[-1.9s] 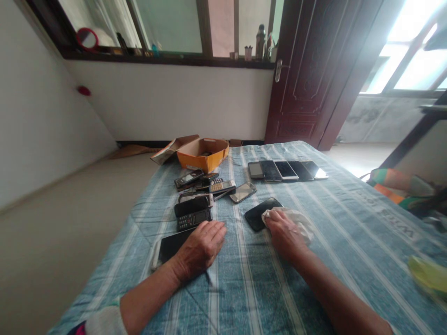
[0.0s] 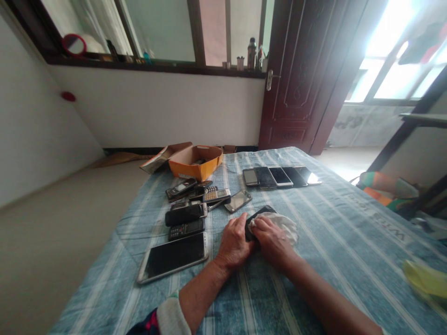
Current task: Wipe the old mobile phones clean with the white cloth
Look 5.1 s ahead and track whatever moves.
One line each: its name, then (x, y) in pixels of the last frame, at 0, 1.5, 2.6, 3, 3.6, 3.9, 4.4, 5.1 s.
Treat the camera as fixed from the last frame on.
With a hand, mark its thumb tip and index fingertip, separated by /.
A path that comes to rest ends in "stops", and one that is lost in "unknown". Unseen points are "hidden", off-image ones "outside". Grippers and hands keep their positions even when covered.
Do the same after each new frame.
white cloth: (283, 226) (286, 217) (297, 232) (288, 235) (291, 236) (300, 231) (297, 221) (287, 234)
right hand: (257, 233)/(252, 236) (262, 218)/(257, 222) (275, 233)/(265, 228) (262, 245)/(256, 244) (262, 244)/(256, 243) (277, 228)/(269, 225) (273, 214)/(267, 218) (255, 245)/(253, 245)

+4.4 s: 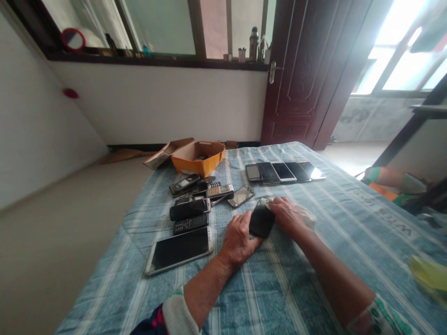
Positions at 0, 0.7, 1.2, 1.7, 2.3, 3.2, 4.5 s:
black smartphone: (261, 220) (261, 214) (261, 213) (261, 212) (261, 210) (262, 215) (262, 214)
white cloth: (300, 216) (290, 228) (288, 224) (288, 225) (285, 222) (289, 225) (289, 219)
right hand: (276, 209)/(270, 213) (258, 239)/(256, 239) (256, 240)/(255, 241) (256, 239)/(255, 240) (253, 238)/(252, 237) (262, 242)/(258, 242) (269, 237)/(269, 243)

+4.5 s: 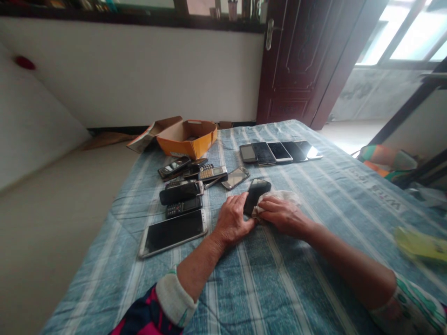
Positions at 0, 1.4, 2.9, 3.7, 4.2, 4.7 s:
black smartphone: (256, 195) (255, 199) (259, 199) (254, 203) (254, 206) (251, 208)
white cloth: (283, 199) (281, 192) (277, 193) (275, 185) (277, 187) (279, 190)
left hand: (253, 218)/(250, 193) (260, 218)/(251, 194) (254, 214)/(253, 189) (255, 209)/(247, 183) (253, 210)/(247, 184) (252, 209)/(240, 187)
right hand: (263, 217)/(262, 222) (267, 205)/(268, 211) (264, 178)/(258, 181) (253, 195)/(250, 201) (252, 199)/(249, 204) (252, 200)/(249, 206)

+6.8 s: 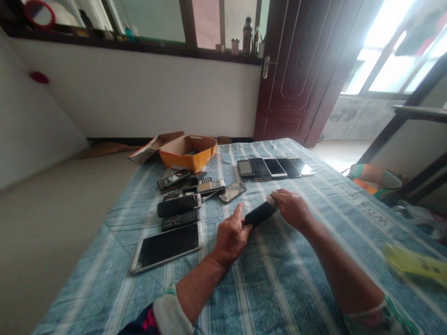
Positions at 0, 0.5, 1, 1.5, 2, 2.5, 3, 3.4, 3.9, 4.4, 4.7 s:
black smartphone: (259, 214) (250, 221) (257, 215) (258, 214) (259, 212) (258, 212) (247, 216) (247, 218) (241, 219) (246, 213) (245, 210)
white cloth: (274, 200) (276, 206) (290, 204) (272, 199) (280, 215) (278, 211) (252, 203) (256, 219) (244, 208) (261, 224) (257, 220)
left hand: (247, 225)/(244, 204) (247, 223)/(244, 204) (247, 224)/(246, 206) (248, 225)/(249, 210) (248, 225)/(250, 211) (248, 224)/(251, 215) (253, 218)/(254, 221) (253, 220)/(254, 226) (250, 219)/(250, 228) (252, 219)/(254, 219) (250, 213)/(255, 215)
right hand: (276, 198)/(270, 203) (254, 216)/(247, 219) (271, 205)/(261, 206) (275, 201)/(266, 199) (277, 200)/(274, 207) (276, 190)/(272, 193) (255, 206)/(250, 212) (254, 205)/(251, 217) (247, 210)/(242, 220) (256, 197)/(252, 204) (252, 199)/(250, 200)

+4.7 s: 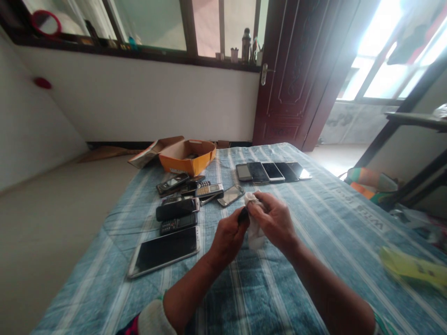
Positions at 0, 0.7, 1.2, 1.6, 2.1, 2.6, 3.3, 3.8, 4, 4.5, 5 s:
black smartphone: (243, 214) (250, 209) (250, 204) (243, 202) (243, 201) (243, 200) (243, 201) (241, 204) (244, 204) (242, 205) (240, 205)
white cloth: (255, 223) (260, 220) (255, 220) (248, 213) (247, 224) (246, 224) (248, 222) (246, 222) (249, 221) (248, 224) (247, 226)
left hand: (248, 217)/(253, 219) (255, 213)/(259, 200) (251, 207)/(255, 202) (246, 207)/(250, 201) (245, 207)/(250, 200) stops
right hand: (250, 203)/(248, 204) (257, 194)/(253, 195) (256, 193)/(251, 202) (250, 200)/(242, 200) (247, 197)/(242, 201) (248, 196)/(243, 202) (247, 194)/(242, 199) (246, 195)/(243, 204) (249, 194)/(243, 201) (247, 196)/(244, 204) (244, 198)/(243, 204)

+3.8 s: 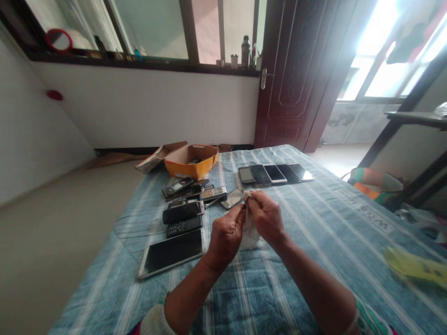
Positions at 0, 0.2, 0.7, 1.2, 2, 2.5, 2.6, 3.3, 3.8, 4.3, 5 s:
right hand: (249, 198)/(246, 206) (252, 196)/(247, 203) (250, 198)/(247, 206) (247, 200)/(246, 206) (249, 198)/(246, 203) (253, 194)/(252, 204) (253, 194)/(252, 205) (253, 194)/(253, 204) (254, 195)/(252, 204) (257, 193)/(258, 205) (249, 202)/(243, 205)

